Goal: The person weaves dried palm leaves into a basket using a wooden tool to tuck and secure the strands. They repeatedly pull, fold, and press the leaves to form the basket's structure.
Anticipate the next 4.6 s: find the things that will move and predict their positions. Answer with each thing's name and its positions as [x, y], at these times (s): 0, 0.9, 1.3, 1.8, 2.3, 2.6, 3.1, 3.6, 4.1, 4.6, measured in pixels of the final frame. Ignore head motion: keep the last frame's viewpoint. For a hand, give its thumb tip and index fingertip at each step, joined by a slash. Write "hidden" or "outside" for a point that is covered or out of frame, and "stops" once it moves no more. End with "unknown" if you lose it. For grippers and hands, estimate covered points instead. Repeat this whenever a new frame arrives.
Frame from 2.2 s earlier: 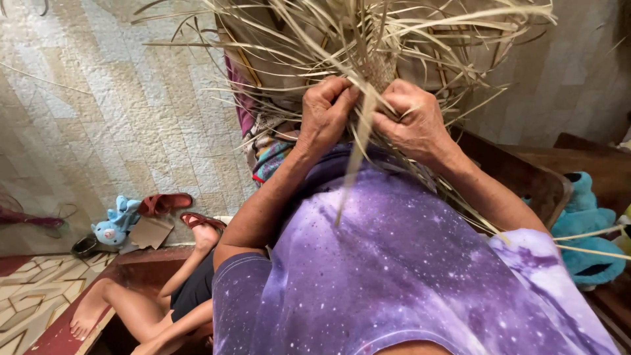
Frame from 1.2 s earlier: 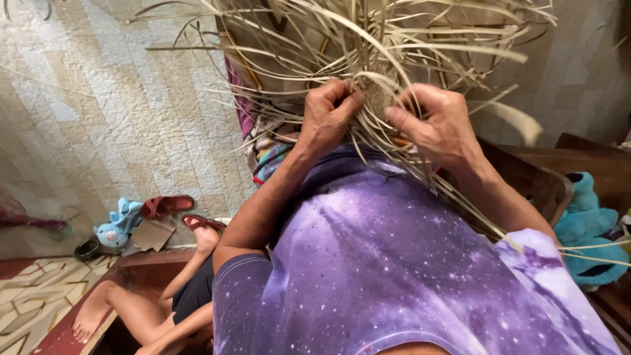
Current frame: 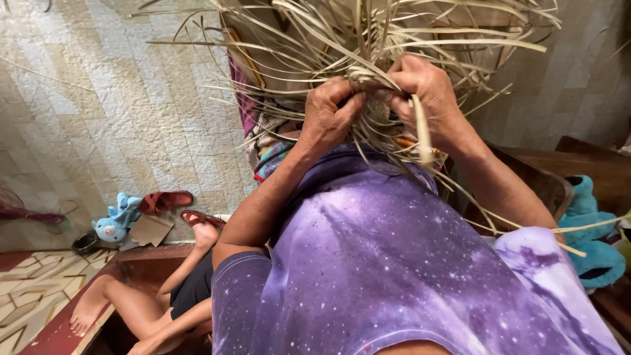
partly woven palm leaf basket: [373, 69] [372, 65] [375, 65] [375, 69] [368, 74] [365, 68] [364, 68] [361, 68] [362, 64] [356, 56]
left hand: [364, 96]/[369, 90] [372, 91]/[369, 96] [366, 79]/[361, 85] [362, 84]/[357, 88] outside [323, 95]/[318, 94] [353, 89]/[341, 92] [351, 82]/[344, 78] [355, 85]/[347, 73] [362, 84]/[351, 68]
right hand: [371, 96]/[371, 88] [377, 107]/[376, 103] [538, 76]/[465, 117] [365, 126]/[374, 137] [362, 122]/[371, 140] [355, 124]/[359, 132] [354, 126]/[362, 135] [350, 126]/[361, 138] [364, 101]/[364, 99] [356, 96]/[351, 77]

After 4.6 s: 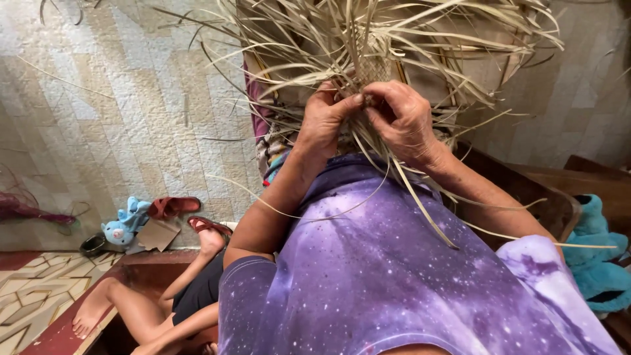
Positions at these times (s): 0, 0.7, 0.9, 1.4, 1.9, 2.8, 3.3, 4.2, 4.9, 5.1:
partly woven palm leaf basket: [367, 69] [363, 65] [362, 62] [361, 63] [364, 66] [365, 77] [362, 82] [368, 81] [374, 85] [372, 84]
left hand: [372, 95]/[361, 80] [356, 90]/[345, 85] [348, 88]/[348, 82] [354, 79]/[341, 94] [317, 77]/[317, 75] [340, 102]/[336, 99] [338, 105]/[340, 102] [343, 110]/[347, 108] [352, 113]/[357, 111] [354, 110]/[354, 112]
right hand: [365, 105]/[362, 88] [360, 99]/[352, 76] [363, 91]/[345, 77] [359, 85]/[361, 84] [366, 102]/[366, 86] [357, 112]/[360, 121] [359, 117]/[366, 122] [359, 125]/[354, 125] [359, 123]/[357, 126] [363, 121]/[359, 117]

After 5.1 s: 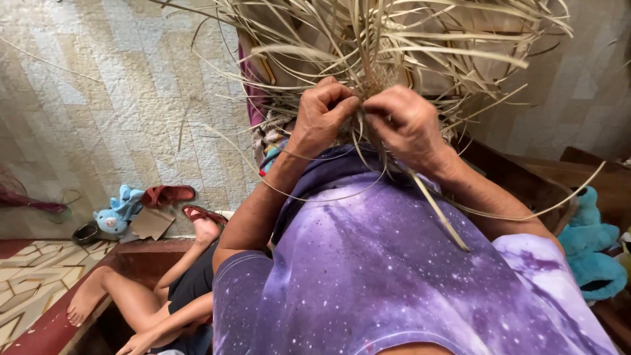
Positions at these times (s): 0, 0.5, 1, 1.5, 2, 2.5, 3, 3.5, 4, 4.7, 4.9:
left hand: [356, 100]/[357, 102] [367, 102]/[366, 101] [368, 100]/[367, 96] [364, 97]/[364, 97] [364, 96]/[361, 103] [362, 95]/[359, 104] [371, 101]/[365, 106] [361, 99]/[355, 102] [360, 98]/[371, 89] [370, 96]/[363, 103] [373, 93]/[364, 97]
right hand: [367, 112]/[362, 108] [373, 114]/[376, 114] [382, 119]/[375, 117] [371, 98]/[360, 90] [368, 109]/[369, 105] [373, 102]/[379, 92] [382, 114]/[385, 109] [377, 101]/[360, 93] [373, 96]/[374, 93] [377, 113]/[383, 109] [380, 109]/[377, 108]

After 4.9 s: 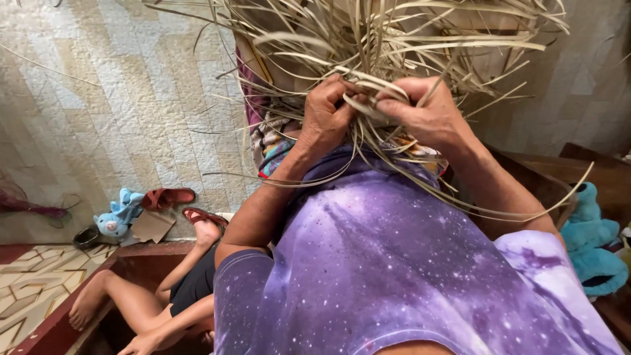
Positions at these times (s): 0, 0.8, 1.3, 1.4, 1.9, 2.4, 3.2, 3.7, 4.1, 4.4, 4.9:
partly woven palm leaf basket: [375, 71] [368, 63] [361, 62] [363, 61] [384, 47] [376, 62] [372, 52] [369, 54] [362, 81] stops
left hand: [367, 92]/[359, 97] [355, 91]/[360, 81] [355, 91]/[356, 84] [353, 91]/[354, 96] [356, 50]/[350, 61] [362, 65]/[350, 78] outside [301, 71]/[300, 71] [349, 89]/[343, 92] [349, 95]/[342, 99] [346, 102]/[339, 108]
right hand: [374, 108]/[372, 107] [355, 90]/[355, 77] [368, 93]/[369, 94] [369, 113]/[372, 108] [389, 131]/[393, 125] unknown

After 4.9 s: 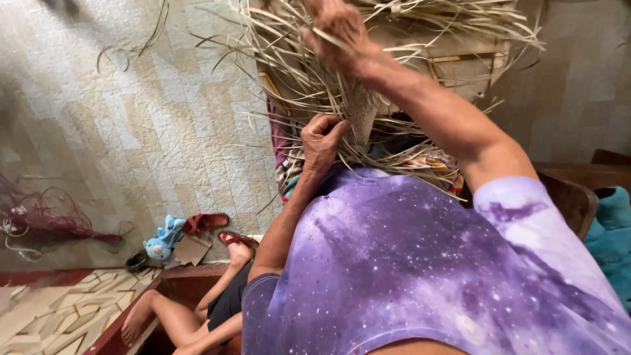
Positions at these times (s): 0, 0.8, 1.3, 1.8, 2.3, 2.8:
partly woven palm leaf basket: [359, 103] [364, 86] [359, 81] [360, 84] [361, 86] [366, 84]
left hand: [348, 122]/[343, 128] [357, 107]/[351, 109] [349, 104]/[343, 100] [347, 98]/[345, 109] [335, 98]/[345, 106] [337, 105]/[335, 119]
right hand: [307, 28]/[311, 3] [357, 116]/[358, 107] [353, 104]/[345, 92] [345, 118]/[352, 116] [372, 99]/[387, 96] [375, 93]/[390, 81]

